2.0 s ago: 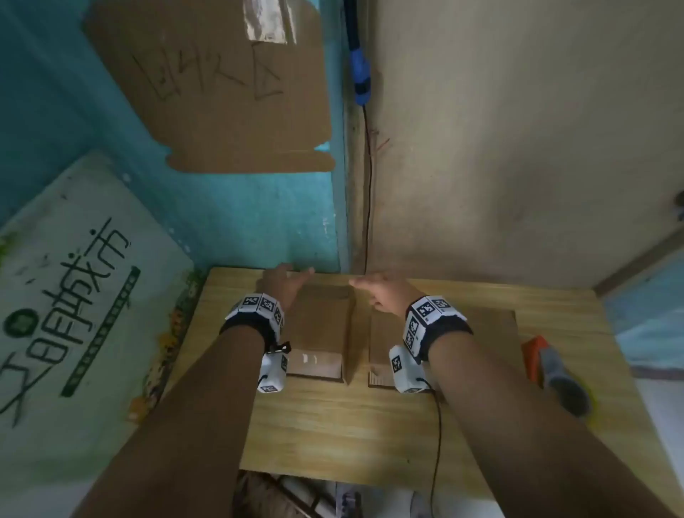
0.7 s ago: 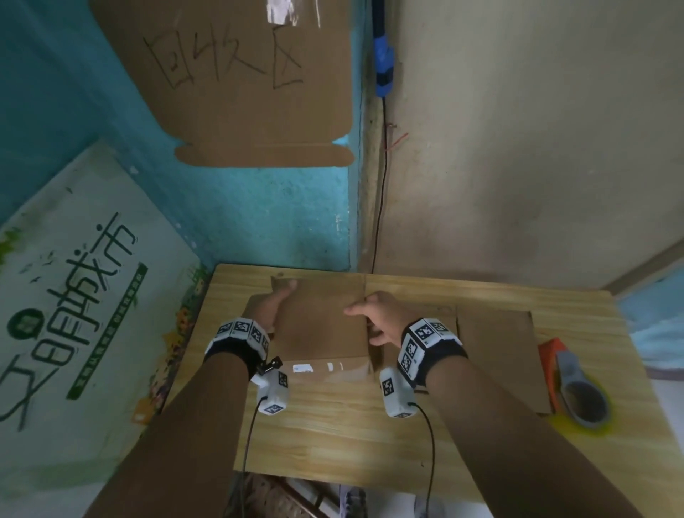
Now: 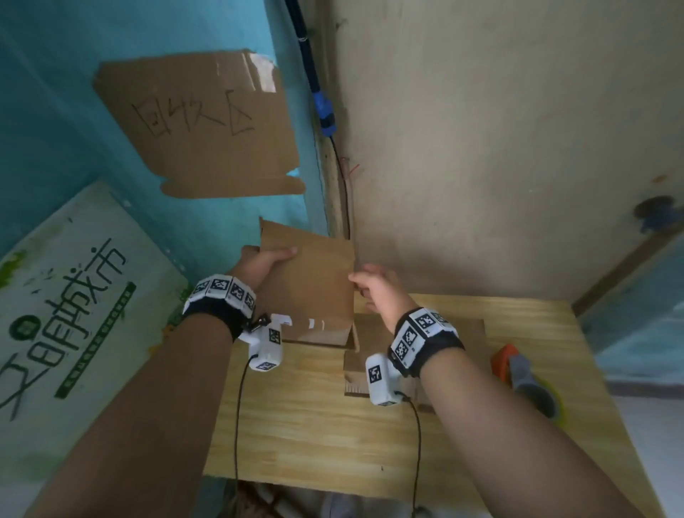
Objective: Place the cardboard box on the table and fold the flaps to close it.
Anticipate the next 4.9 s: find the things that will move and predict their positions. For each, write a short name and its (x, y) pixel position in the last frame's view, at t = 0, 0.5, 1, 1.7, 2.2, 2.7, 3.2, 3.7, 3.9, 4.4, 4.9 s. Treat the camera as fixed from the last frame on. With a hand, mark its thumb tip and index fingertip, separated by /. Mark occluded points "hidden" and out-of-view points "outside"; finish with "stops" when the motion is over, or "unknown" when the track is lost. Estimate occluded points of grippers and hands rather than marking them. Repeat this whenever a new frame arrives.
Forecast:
small brown cardboard box: (308, 286) (408, 283) (437, 273) (396, 275) (364, 267) (352, 270) (400, 299) (424, 327) (422, 326) (416, 329) (424, 331)
brown cardboard box with label strip: (374, 358) (374, 358) (374, 358) (374, 358) (297, 374) (211, 350) (231, 357) stops
plain brown cardboard box: (462, 352) (462, 352) (462, 352) (453, 367) (363, 368) (299, 386) (285, 368) stops
left hand: (299, 245)/(272, 252) (397, 252)/(389, 261) (421, 249)/(403, 262) (375, 254)/(362, 263) (343, 250)/(330, 255) (332, 250)/(319, 255) (384, 282)/(374, 283) (402, 346)/(384, 282) (390, 352)/(383, 284) (379, 306)/(375, 300) (403, 328)/(411, 299)
right hand: (347, 273)/(357, 266) (448, 267)/(435, 274) (510, 288)/(489, 307) (453, 335)/(470, 334) (369, 356)/(384, 328) (329, 389)/(343, 354) (439, 354)/(430, 359) (480, 313)/(464, 327) (476, 303)/(472, 322) (462, 322)/(465, 302) (465, 327)/(475, 300)

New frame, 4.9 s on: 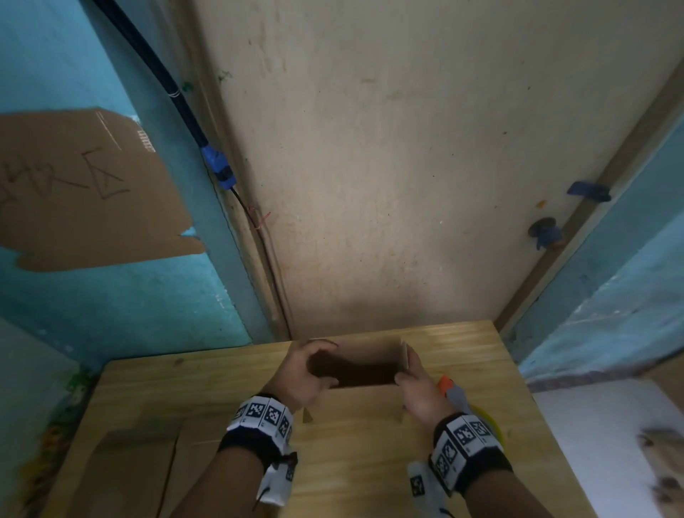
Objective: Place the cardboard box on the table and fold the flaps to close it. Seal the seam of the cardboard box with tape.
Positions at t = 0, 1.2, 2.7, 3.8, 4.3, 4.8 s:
small brown cardboard box: (358, 382) (357, 407) (348, 415) (361, 419) (364, 419) (352, 426)
orange tape dispenser with tape roll: (464, 408) (464, 408) (457, 411) (398, 373) (382, 387) (376, 392)
left hand: (336, 384)/(339, 351) (324, 403)/(328, 359) (351, 452)/(343, 383) (356, 450)/(353, 379) (375, 447)/(367, 376) (338, 384)/(340, 376)
right hand: (397, 372)/(405, 339) (391, 402)/(391, 375) (433, 410)/(452, 406) (425, 341)/(429, 368) (376, 378)/(403, 386) (371, 372)/(399, 386)

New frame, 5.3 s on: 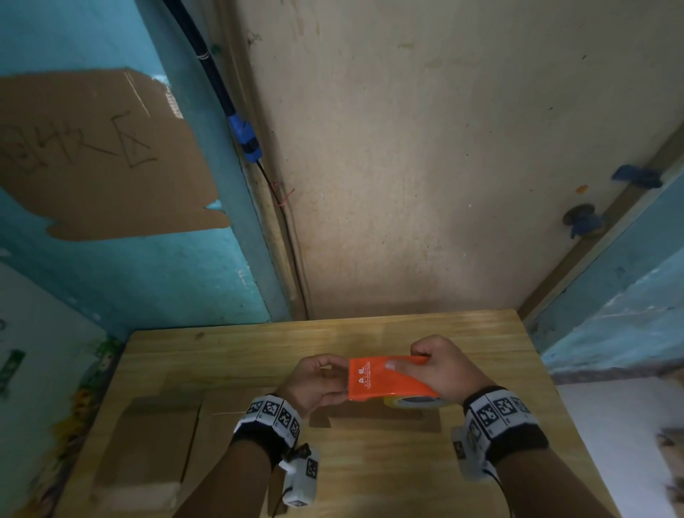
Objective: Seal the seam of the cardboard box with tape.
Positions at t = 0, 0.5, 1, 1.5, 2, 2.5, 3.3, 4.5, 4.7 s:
small brown cardboard box: (372, 408) (372, 408) (372, 408) (372, 408) (372, 408) (380, 407) (382, 410) (391, 396) (402, 397)
orange tape dispenser with tape roll: (393, 381) (393, 381) (400, 378) (386, 384) (379, 385) (382, 382) (382, 385) (441, 384) (483, 390)
left hand: (354, 386)/(351, 369) (348, 394)/(334, 379) (317, 376)/(287, 364) (326, 405)/(318, 397) (329, 403)/(314, 397) (338, 397)/(334, 393) (350, 431)/(352, 387) (379, 428)/(366, 349) (379, 427)/(371, 354)
right hand: (384, 359)/(413, 373) (384, 362)/(417, 376) (396, 360)/(425, 379) (376, 365)/(412, 378) (369, 367)/(405, 379) (374, 360)/(400, 378) (372, 361)/(396, 376) (430, 369)/(460, 381) (476, 377)/(496, 389)

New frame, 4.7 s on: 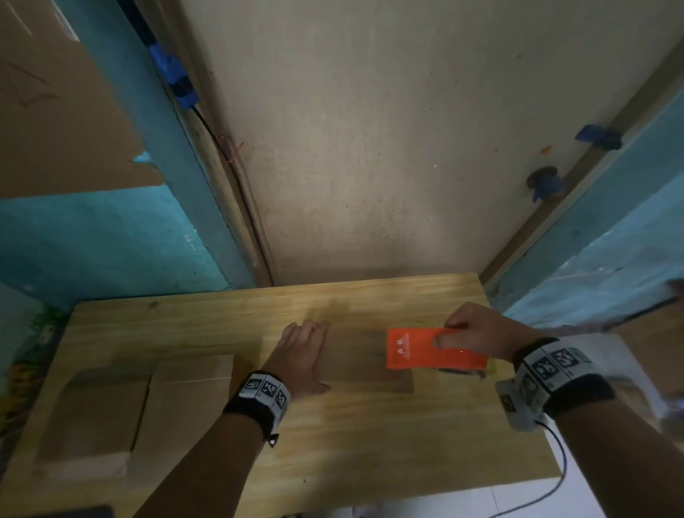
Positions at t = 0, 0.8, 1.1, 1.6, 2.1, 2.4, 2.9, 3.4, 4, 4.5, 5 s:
small brown cardboard box: (353, 360) (351, 359) (351, 359) (345, 358) (343, 361) (332, 359) (333, 359) (334, 359) (332, 360) (347, 354) (357, 362)
orange tape dispenser with tape roll: (435, 350) (447, 369) (446, 371) (437, 367) (433, 354) (449, 360) (420, 362) (406, 362) (420, 345) (414, 336) (411, 350)
left hand: (336, 389)/(330, 319) (335, 390)/(332, 322) (334, 388)/(332, 322) (327, 387)/(326, 322) (322, 391)/(323, 325) (309, 391)/(311, 326) (310, 390)/(314, 326) (307, 387)/(318, 325) (319, 390)/(305, 321) (372, 370)/(348, 309) (385, 309)/(391, 316)
right hand: (428, 338)/(447, 348) (443, 359)/(451, 366) (440, 368)/(459, 376) (427, 368)/(443, 371) (424, 351)/(445, 355) (435, 358)/(451, 360) (399, 363)/(424, 352) (384, 349)/(420, 349) (414, 329)/(434, 368) (414, 328)/(433, 365) (413, 341)/(434, 373)

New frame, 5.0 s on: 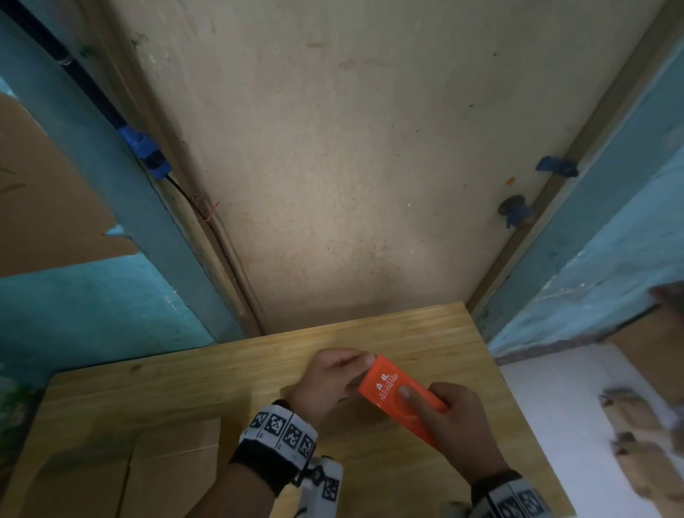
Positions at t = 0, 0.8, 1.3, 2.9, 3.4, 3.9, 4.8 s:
small brown cardboard box: (348, 408) (348, 408) (348, 408) (348, 408) (348, 408) (348, 408) (335, 412)
orange tape dispenser with tape roll: (402, 398) (404, 409) (413, 416) hidden hidden hidden (398, 458)
left hand: (372, 358)/(379, 362) (372, 364)/(379, 372) (376, 383)/(360, 360) unknown
right hand: (402, 390)/(429, 420) (407, 402)/(432, 430) (415, 403)/(442, 444) unknown

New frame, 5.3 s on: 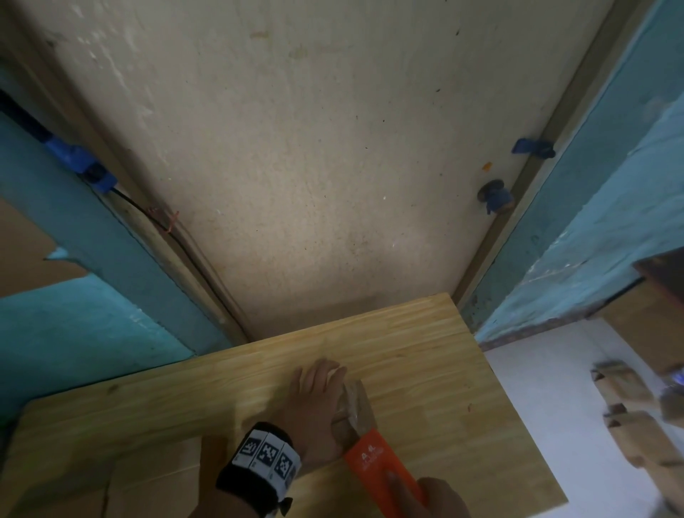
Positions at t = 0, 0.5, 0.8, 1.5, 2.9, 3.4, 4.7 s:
orange tape dispenser with tape roll: (383, 473) (386, 464) (391, 464) (388, 482) (392, 514) (386, 502) (370, 498)
left hand: (350, 441)/(344, 362) (345, 451)/(328, 366) (343, 451)/(331, 373) (342, 457)/(345, 373) (344, 456)/(346, 372) (346, 455)/(346, 371) (350, 460)/(353, 375)
right hand: (387, 461)/(411, 501) (389, 453)/(415, 503) (395, 448)/(421, 497) (391, 466)/(399, 510) (393, 493)/outside (383, 489)/outside (369, 476)/(393, 516)

